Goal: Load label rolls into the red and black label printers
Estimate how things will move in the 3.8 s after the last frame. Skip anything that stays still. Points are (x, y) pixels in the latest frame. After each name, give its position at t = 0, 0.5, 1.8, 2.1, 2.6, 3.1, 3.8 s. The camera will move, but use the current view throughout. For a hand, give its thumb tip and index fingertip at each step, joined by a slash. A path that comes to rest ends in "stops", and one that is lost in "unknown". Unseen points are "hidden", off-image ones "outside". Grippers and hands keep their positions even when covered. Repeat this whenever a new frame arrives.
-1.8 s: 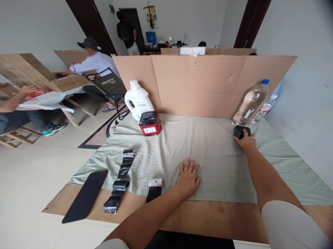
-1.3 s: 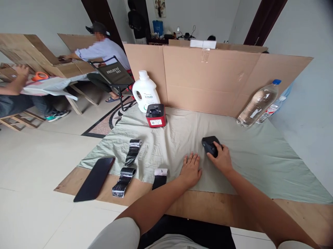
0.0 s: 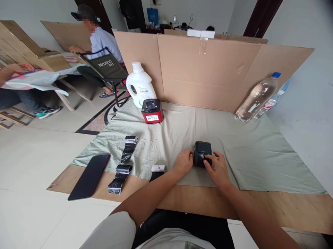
black label roll with glossy strip: hidden hidden hidden (203, 149) (207, 147) (206, 146) (148, 172)
left hand: (190, 154)/(193, 152) (194, 150)/(197, 141) (195, 150)/(197, 142) (194, 151)/(197, 142) (203, 147)/(206, 147) (203, 149)/(203, 147) (152, 168)/(156, 163)
right hand: (205, 160)/(206, 155) (200, 153)/(210, 142) (208, 149)/(215, 145) (211, 149)/(214, 142) (211, 150)/(213, 141) (213, 149)/(212, 142) (212, 149)/(209, 143)

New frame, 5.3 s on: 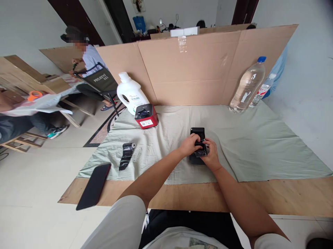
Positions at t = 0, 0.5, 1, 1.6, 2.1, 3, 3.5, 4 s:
small black label printer: (198, 149) (198, 150) (197, 151) (197, 150) (195, 149) (238, 118) stops
left hand: (200, 147)/(199, 142) (198, 142)/(198, 144) (188, 143)/(189, 134) (196, 152)/(197, 146) (183, 148)/(186, 145) (176, 156)/(178, 152) (131, 118)/(133, 118) (139, 117)/(142, 115)
right hand: (199, 151)/(202, 143) (205, 150)/(203, 146) (210, 145)/(209, 140) (202, 147)/(200, 146) (189, 158)/(197, 143) (230, 123)/(241, 117) (168, 118)/(172, 112) (153, 116)/(154, 112)

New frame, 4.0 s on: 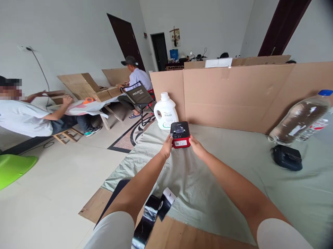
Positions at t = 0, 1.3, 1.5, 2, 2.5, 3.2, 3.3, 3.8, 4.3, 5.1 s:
red label printer with black lid: (181, 135) (234, 186) (234, 185) (234, 186) (237, 187) stops
black label roll with white core: (153, 172) (153, 172) (153, 172) (153, 172) (153, 172) (153, 172) (153, 172) (153, 172) (154, 171) (235, 238)
black label roll with creased strip: hidden hidden hidden hidden hidden (235, 177) (238, 177) (172, 185) (163, 181) (163, 181)
left hand: (173, 133)/(174, 131) (220, 190)/(224, 168) (220, 190)/(224, 170) (220, 190)/(214, 159) (222, 187)/(222, 166) (237, 183)/(237, 179) (238, 183)/(240, 176) (178, 177)/(181, 169) (158, 165)/(163, 158) (243, 228)/(246, 206)
right hand: (189, 135)/(187, 130) (247, 205)/(243, 200) (246, 205)/(244, 200) (246, 205)/(244, 200) (259, 214)/(257, 188) (259, 211)/(253, 186) (258, 211)/(253, 186) (256, 210)/(252, 186) (255, 209)/(250, 186) (246, 207)/(256, 188)

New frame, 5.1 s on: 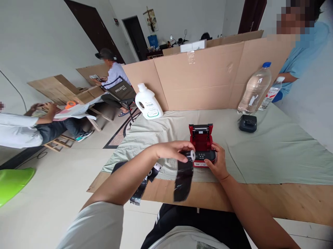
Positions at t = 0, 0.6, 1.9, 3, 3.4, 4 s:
black label roll with white core: (186, 169) (199, 151) (202, 152) (201, 147) (203, 147) (202, 154)
left hand: (188, 162)/(196, 153) (204, 148)/(205, 145) (194, 158)/(196, 147) (182, 148)/(187, 145) (187, 155)/(190, 145) (187, 155)/(190, 145)
right hand: (205, 159)/(212, 146) (203, 160)/(204, 154) (198, 163)/(208, 147) (217, 150)/(215, 143) (217, 152)/(208, 149) (209, 155)/(208, 154)

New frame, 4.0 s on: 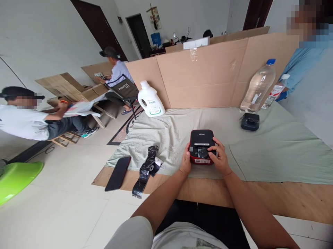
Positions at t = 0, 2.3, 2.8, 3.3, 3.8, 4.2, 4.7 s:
small black label printer: (250, 121) (250, 121) (250, 121) (250, 121) (248, 121) (206, 141) (199, 150)
red label printer with black lid: (202, 146) (191, 136) (159, 119) stops
left hand: (187, 152)/(191, 143) (175, 133)/(181, 133) (150, 109)/(152, 110) unknown
right hand: (210, 153)/(208, 151) (195, 150)/(201, 134) (203, 160)/(202, 154) (225, 132)/(229, 129) (239, 125)/(252, 119) (204, 147)/(211, 136) (196, 160)/(201, 148)

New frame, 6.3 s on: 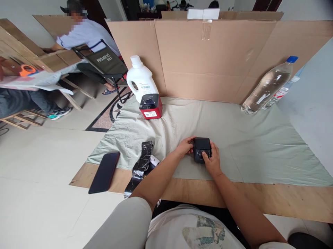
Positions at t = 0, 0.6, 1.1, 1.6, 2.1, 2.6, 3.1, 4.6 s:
black label roll with curled strip: hidden hidden hidden hidden (205, 145) (206, 144) (206, 144) (163, 153)
left hand: (193, 147)/(197, 136) (193, 148)/(198, 136) (194, 148)/(198, 136) (196, 145)/(195, 136) (200, 141)/(202, 140) (202, 145)/(201, 144) (202, 145)/(204, 141) (149, 159)/(157, 151)

